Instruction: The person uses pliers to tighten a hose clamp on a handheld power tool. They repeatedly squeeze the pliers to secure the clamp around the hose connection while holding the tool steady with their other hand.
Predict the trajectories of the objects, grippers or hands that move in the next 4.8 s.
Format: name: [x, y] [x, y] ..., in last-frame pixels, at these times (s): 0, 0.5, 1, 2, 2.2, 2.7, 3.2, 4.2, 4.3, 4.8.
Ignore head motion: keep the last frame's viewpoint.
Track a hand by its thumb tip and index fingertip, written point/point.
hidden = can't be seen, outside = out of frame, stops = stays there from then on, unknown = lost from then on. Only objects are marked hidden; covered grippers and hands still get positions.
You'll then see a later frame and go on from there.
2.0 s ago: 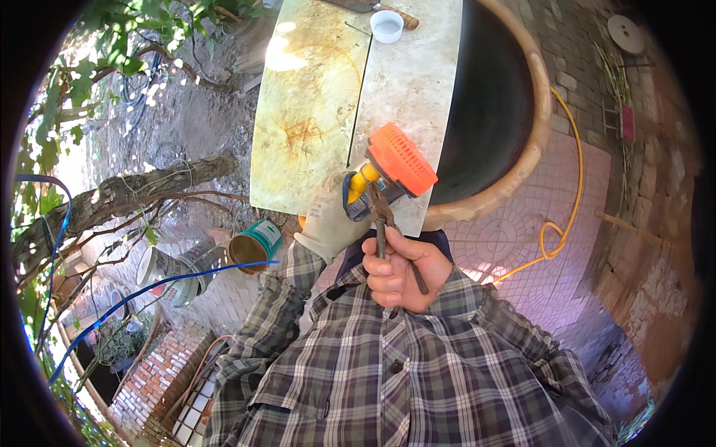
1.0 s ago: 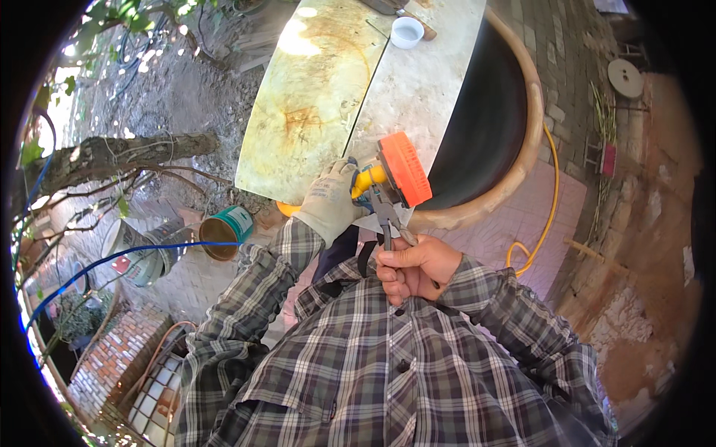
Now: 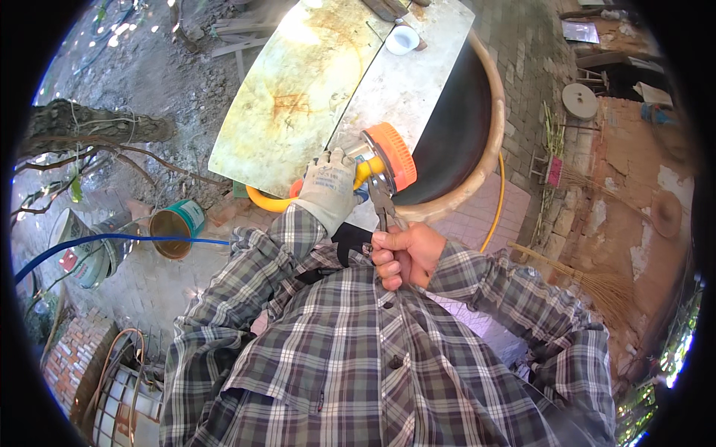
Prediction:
orange and steel water pump: [376, 163] [381, 158] [376, 159] [371, 163] [366, 164] [364, 166] [372, 172] [372, 178] [373, 178] [377, 182]
metal pliers: [384, 210] [399, 200] [409, 186] [367, 202] [366, 202] [363, 201] [371, 207] [389, 219] [392, 219] [392, 227]
yellow hose: [274, 205] [282, 199] [280, 197] [342, 164] [334, 164] [329, 166] [338, 169] [335, 181] [336, 182] [342, 194]
left hand: [357, 197]/[347, 161] [366, 190]/[355, 159] [362, 189]/[352, 159] [347, 182]/[333, 153] [339, 178]/[330, 154] [337, 181]/[331, 165] [346, 189]/[342, 172] [343, 196]/[341, 179] [343, 195]/[340, 179] [347, 202]/[341, 180]
right hand: [374, 235]/[385, 247] [393, 222]/[398, 235] [412, 215]/[426, 221] [372, 216]/[336, 217] [368, 218]/[335, 219] [366, 214]/[334, 212] [374, 216]/[339, 210] [389, 230]/[369, 231] [390, 229]/[377, 233] [383, 242]/[381, 259]

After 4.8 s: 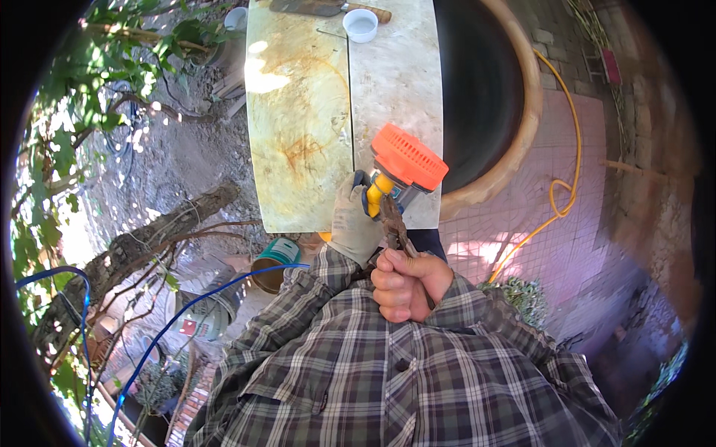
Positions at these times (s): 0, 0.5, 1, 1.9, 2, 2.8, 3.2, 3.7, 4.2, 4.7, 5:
orange and steel water pump: [403, 173] [401, 169] [401, 168] [412, 161] [415, 159] [420, 160] [414, 163] [398, 184] [392, 181] [391, 179] [397, 181]
metal pliers: [395, 231] [392, 223] [414, 211] [424, 197] [427, 195] [408, 198] [402, 198] [406, 215] [420, 195] stops
yellow hose: [374, 199] [376, 192] [375, 188] [387, 177] [390, 175] [389, 174] [379, 180] [366, 193] [366, 182] [366, 176] [379, 186]
left hand: [380, 205]/[368, 187] [386, 200]/[362, 174] [386, 207]/[368, 186] [391, 193]/[378, 174] [395, 190]/[381, 171] [393, 188]/[381, 179] [389, 198]/[373, 185] [376, 217]/[364, 197] [373, 207]/[355, 186] [377, 197]/[366, 186] [384, 206]/[379, 198]
right hand: [392, 248]/[390, 267] [392, 237]/[390, 261] [413, 229]/[412, 249] [423, 219]/[431, 220] [426, 218]/[430, 221] [414, 220]/[397, 232] [407, 217]/[397, 239] [406, 255]/[421, 254] [420, 219]/[433, 230] [417, 215]/[423, 229] [425, 221]/[430, 234]

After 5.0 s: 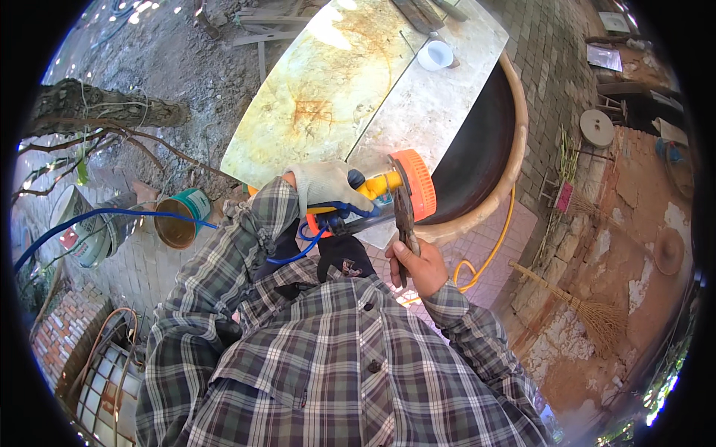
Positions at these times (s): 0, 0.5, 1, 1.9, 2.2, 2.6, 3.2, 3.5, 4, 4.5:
orange and steel water pump: [389, 194] [387, 194] [374, 188] [377, 184] [374, 185] [379, 192] stops
metal pliers: [404, 212] [404, 219] [389, 229] [393, 205] [393, 198] [395, 200] [393, 207] [393, 202] stops
yellow hose: [369, 190] [264, 202] [264, 200] [271, 202] stops
left hand: [368, 210]/[358, 201] [363, 220]/[349, 200] [338, 202]/[327, 177] [360, 181]/[346, 163] [351, 168]/[340, 166] stops
right hand: [397, 242]/[391, 257] [395, 247]/[390, 260] [382, 248]/[371, 246] [401, 224]/[381, 232] [408, 217]/[392, 238] [410, 218]/[394, 242] [401, 227]/[382, 246] [400, 223]/[380, 242] [401, 223]/[383, 246] [399, 222]/[398, 248]

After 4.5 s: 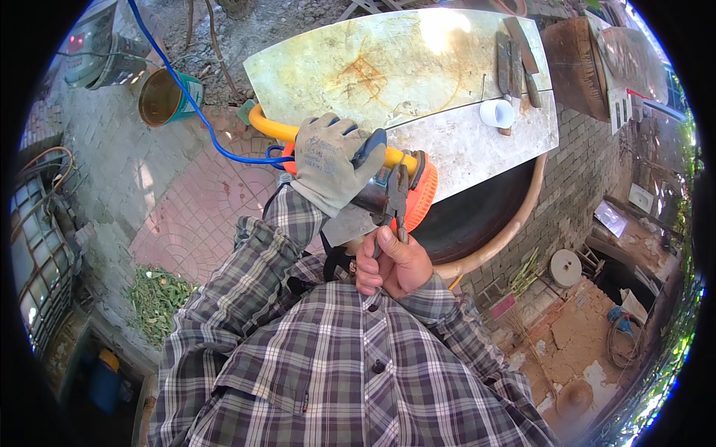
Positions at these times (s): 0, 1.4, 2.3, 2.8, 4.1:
orange and steel water pump: [385, 188] [384, 194] [386, 194] [386, 200] [371, 174]
metal pliers: [397, 206] [407, 212] [400, 213] [403, 222] [405, 226]
left hand: [378, 145]/[366, 141] [378, 154]/[367, 148] [381, 159]/[371, 148] [379, 168]/[372, 158] [369, 138]/[356, 129]
right hand: [388, 228]/[370, 252] [413, 240]/[388, 243] [400, 236]/[371, 251] [384, 260]/[387, 273] [398, 247]/[382, 252]

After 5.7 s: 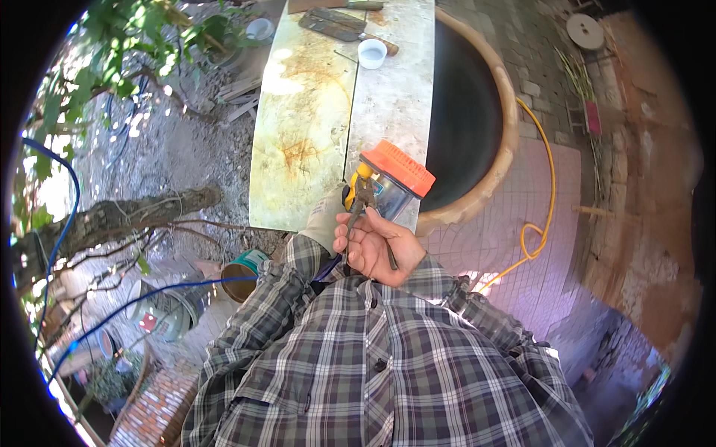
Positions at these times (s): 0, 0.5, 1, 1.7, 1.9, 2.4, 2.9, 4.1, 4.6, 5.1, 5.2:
orange and steel water pump: [390, 182] [399, 190] [404, 200] [408, 195] [407, 193] [410, 187] [413, 196] [422, 209] stops
metal pliers: [362, 206] [370, 215] [380, 230] [383, 233] [382, 235] [397, 221] [394, 231] [375, 235] [382, 239] [398, 241] [398, 241]
yellow hose: [352, 190] [364, 193] [373, 201] [302, 242] [299, 242] [351, 237] stops
left hand: [357, 209]/[351, 194] [361, 218]/[359, 206] [366, 237]/[365, 228] [376, 239]/[370, 234] [373, 239]/[367, 235] [382, 193]/[376, 168] [419, 192]/[411, 159] [434, 201]/[421, 169] [431, 202]/[422, 176] [432, 213]/[419, 183] [429, 214]/[417, 184]
right hand: [373, 206]/[340, 219] [369, 221]/[334, 232] [373, 235]/[355, 253] [364, 261]/[371, 269] [369, 266]/[380, 271] [396, 250]/[406, 258] [385, 246]/[376, 258] [364, 247]/[349, 252] [355, 266]/[361, 271] [394, 282]/[404, 283] [402, 281]/[414, 282]

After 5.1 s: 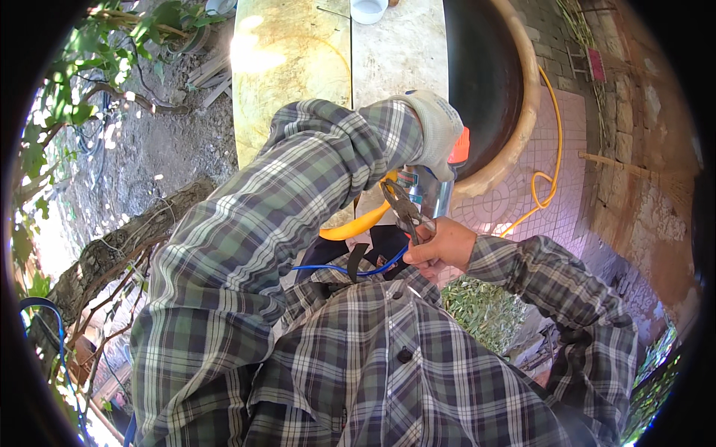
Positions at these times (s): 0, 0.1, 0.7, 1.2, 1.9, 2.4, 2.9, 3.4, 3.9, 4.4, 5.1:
orange and steel water pump: [432, 177] [429, 176] [422, 172] [423, 177] [427, 178] [431, 182] [423, 189] [420, 175] [416, 167] stops
metal pliers: [407, 212] [406, 212] [403, 208] [388, 215] [388, 213] [410, 217] [416, 210] [414, 216] [423, 194] [417, 199] [408, 203]
yellow hose: [356, 227] [356, 227] [356, 227] [356, 227] [356, 227] [356, 227] [356, 227] [356, 227] [376, 191] [299, 230] [303, 230]
left hand: [443, 177]/[423, 142] [440, 179]/[421, 144] [433, 173]/[415, 140] [438, 172]/[419, 138] [443, 168]/[421, 134] [448, 181]/[434, 148] [435, 188]/[427, 156] [425, 183]/[419, 127] [393, 201]/[389, 187] [381, 200]/[371, 189] [383, 203]/[374, 194]
right hand: [408, 260]/[419, 259] [417, 257]/[429, 256] [412, 233]/[413, 251] [385, 235]/[369, 253] [366, 240]/[365, 252] [414, 257]/[428, 261] [433, 235]/[451, 240] [415, 227]/[408, 232] [428, 208]/[418, 209] [426, 228]/[415, 230] [422, 225]/[406, 236]

